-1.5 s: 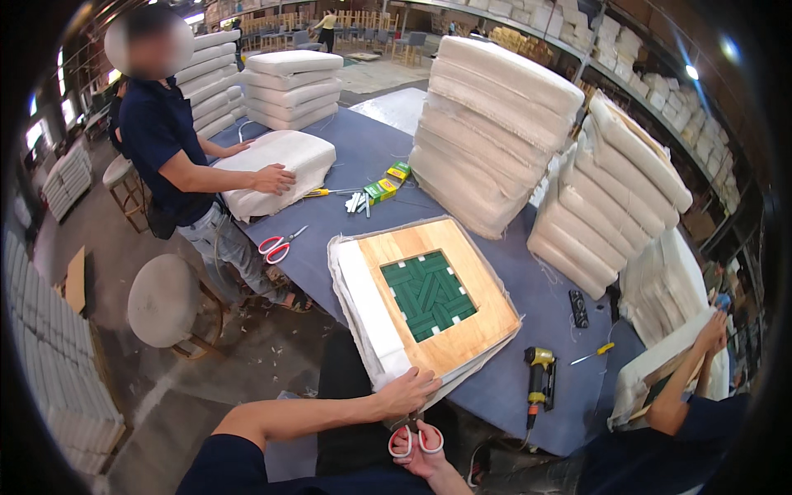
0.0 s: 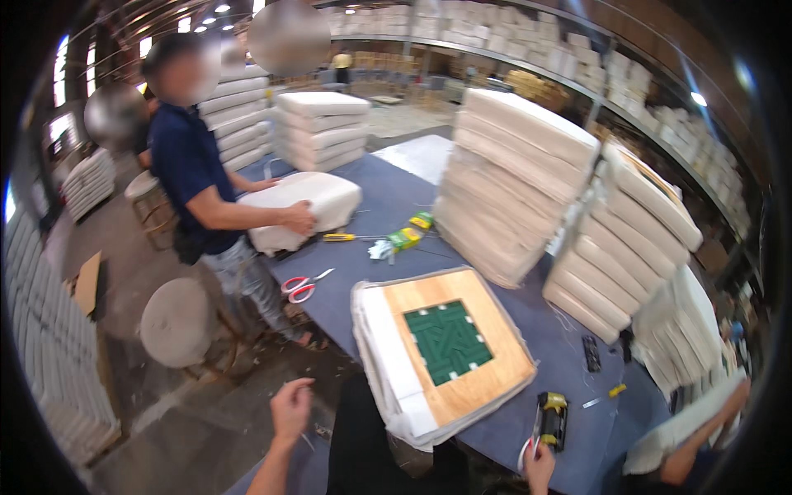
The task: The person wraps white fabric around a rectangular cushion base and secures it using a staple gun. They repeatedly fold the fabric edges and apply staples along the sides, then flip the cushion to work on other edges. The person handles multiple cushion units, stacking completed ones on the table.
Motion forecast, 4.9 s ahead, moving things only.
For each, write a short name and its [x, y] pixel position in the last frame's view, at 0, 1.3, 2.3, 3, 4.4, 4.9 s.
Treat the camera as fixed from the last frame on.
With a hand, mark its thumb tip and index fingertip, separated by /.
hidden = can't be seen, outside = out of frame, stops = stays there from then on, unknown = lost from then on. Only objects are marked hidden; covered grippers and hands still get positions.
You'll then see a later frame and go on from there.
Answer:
white fabric cushion with wooden base: [441, 353] [441, 353] [441, 353] [441, 353] [441, 353] [422, 350]
red and white scissors: [531, 445] [576, 427] stops
left hand: [307, 391]/[312, 383] [299, 382]/[301, 392] [321, 398]/[301, 376] [355, 411]/[343, 391] [339, 384]/[332, 372] [354, 293]/[344, 279]
right hand: [530, 449]/[535, 448] [541, 445]/[555, 442] stops

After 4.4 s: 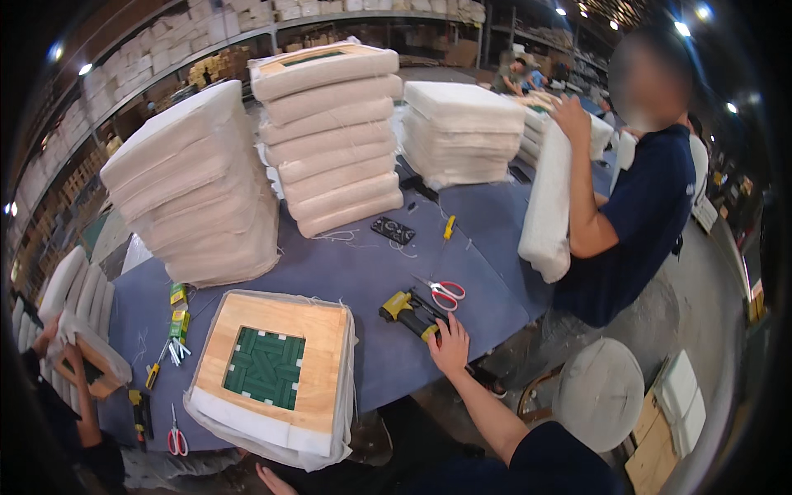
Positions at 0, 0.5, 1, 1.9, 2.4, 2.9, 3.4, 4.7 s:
white fabric cushion with wooden base: [270, 375] [271, 378] [309, 394] [321, 401] [320, 396] [319, 387] [319, 401] [251, 333]
left hand: [266, 465]/[257, 462] [196, 400]/[183, 398] [257, 479]/[246, 476] outside/[275, 494] [268, 491]/[275, 486] [269, 485]/[269, 486] [237, 402]/[249, 398] [168, 354]/[148, 324]
right hand: [431, 336]/[440, 320] [430, 336]/[438, 320] [433, 335]/[440, 319] [442, 400]/[438, 404] [413, 396]/[413, 396] [404, 409]/[411, 406] [418, 399]/[426, 377] [178, 322]/[140, 322]

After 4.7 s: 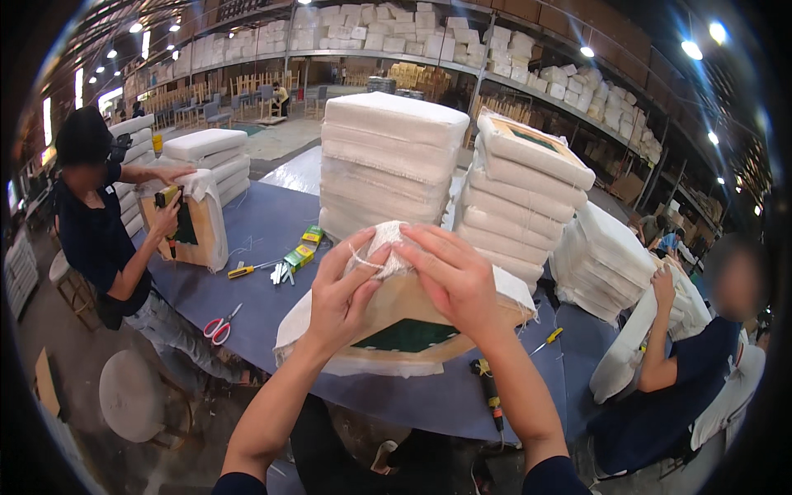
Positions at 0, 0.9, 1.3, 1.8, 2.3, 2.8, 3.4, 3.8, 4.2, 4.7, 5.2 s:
white fabric cushion with wooden base: [403, 312] [403, 321] [412, 350] [414, 369] [409, 368] [411, 349] [439, 377] [453, 397] [424, 378] [351, 351] [360, 346]
left hand: [376, 281]/[385, 251] [440, 339]/[432, 310] [466, 400]/[468, 369] [469, 427]/[471, 410] [470, 420]/[470, 397] [440, 330]/[416, 255] [442, 394]/[457, 311] [443, 413]/[461, 387] [409, 396]/[423, 366] [315, 392]/[288, 336] [334, 379]/[283, 318]
right hand: [420, 269]/[402, 248] [426, 250]/[418, 258] [436, 283]/[423, 290] [436, 331]/[419, 287] [431, 315]/[434, 290] [453, 330]/[434, 315] [472, 402]/[464, 389] [479, 434]/[459, 432] [433, 417]/[416, 407] [337, 412]/[336, 405] [390, 392]/[380, 390]

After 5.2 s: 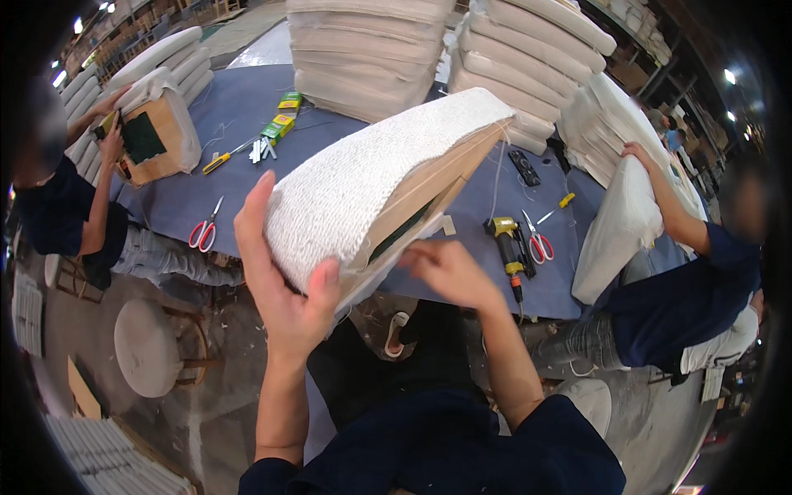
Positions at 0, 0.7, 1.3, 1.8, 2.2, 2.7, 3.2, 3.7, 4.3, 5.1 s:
white fabric cushion with wooden base: [377, 204] [383, 207] [441, 242] [430, 237] [404, 178] [395, 172] [404, 180] [399, 173] [393, 220] [382, 181]
yellow and black staple gun: [511, 247] [511, 247] [511, 247] [511, 247] [511, 247] [519, 248] [496, 284] [440, 282] [526, 258] [521, 265]
small beige card: [448, 225] [496, 225] [504, 244] [494, 227] [498, 236] [482, 270] stops
left hand: [344, 260]/[262, 182] [430, 236]/[324, 135] [486, 274]/[426, 145] [494, 267]/[446, 149] [406, 150]/[394, 99] [357, 138]/[356, 96] [338, 192]/[355, 121] [345, 215]/[368, 134] [373, 199]/[400, 144] [349, 202]/[365, 119]
right hand: [413, 262]/[399, 261] [505, 214]/[504, 221] [499, 231]/[519, 250] [499, 215]/[527, 238] [503, 229]/[502, 244] [509, 258]/[522, 239] [441, 282]/[447, 240] [410, 267]/[412, 246] [516, 260]/[526, 247] [488, 204]/[511, 164]

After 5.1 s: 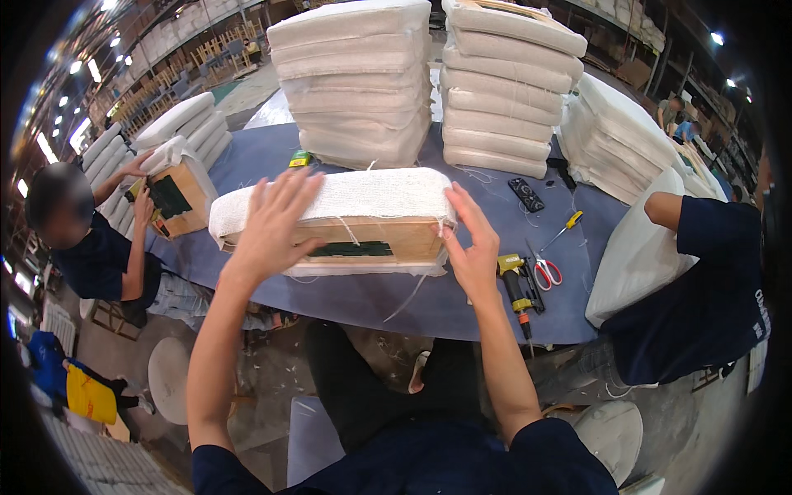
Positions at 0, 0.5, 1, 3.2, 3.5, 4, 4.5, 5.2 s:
white fabric cushion with wooden base: [337, 223] [342, 220] [362, 220] [357, 265] [368, 274] [376, 260] [361, 238] [363, 243]
left hand: [318, 243]/[316, 175] [459, 225]/[463, 185] [491, 197]/[474, 201] [411, 247]/[440, 224] [438, 258]/[448, 256] [439, 235]/[440, 239] [424, 250]/[437, 200] [435, 257]/[446, 198]
right hand: [440, 231]/[452, 189] [493, 210]/[486, 187] [524, 192]/[519, 181] [445, 275]/[414, 296] [451, 285]/[427, 314] [439, 278]/[411, 301] [429, 257]/[406, 253] [461, 292]/[473, 293]

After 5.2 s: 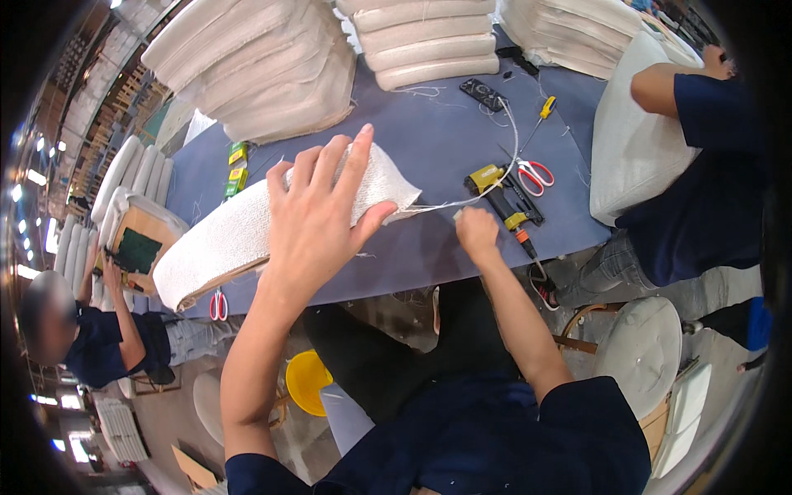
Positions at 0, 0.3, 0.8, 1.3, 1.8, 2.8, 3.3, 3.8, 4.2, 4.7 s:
white fabric cushion with wooden base: [285, 229] [292, 242] [283, 244] [284, 245] [280, 212] [272, 205] [268, 221] [223, 266] [260, 347] [218, 321]
yellow and black staple gun: [502, 199] [502, 199] [502, 199] [502, 199] [508, 194] [390, 235] [475, 233] [492, 218] [477, 231] [477, 231]
small beige card: [459, 218] [480, 163] [404, 192] [403, 190] [425, 199] [425, 199] [425, 199] [425, 199] [425, 199] hidden
left hand: [385, 207]/[366, 128] [393, 228]/[360, 147] [395, 234]/[368, 152] [391, 231]/[369, 149] [382, 173]/[396, 143] [348, 166]/[379, 136] [367, 167]/[367, 133] [320, 273]/[269, 209] [260, 423]/[204, 430] [212, 423]/[150, 408]
right hand: [454, 220]/[467, 217] [479, 152]/[470, 171] [397, 169]/[410, 196] [406, 169]/[414, 191] [488, 201]/[501, 180] [360, 243]/[359, 221] [451, 229]/[467, 190] [474, 251]/[486, 217] [403, 237]/[384, 247] [338, 191]/[315, 196]

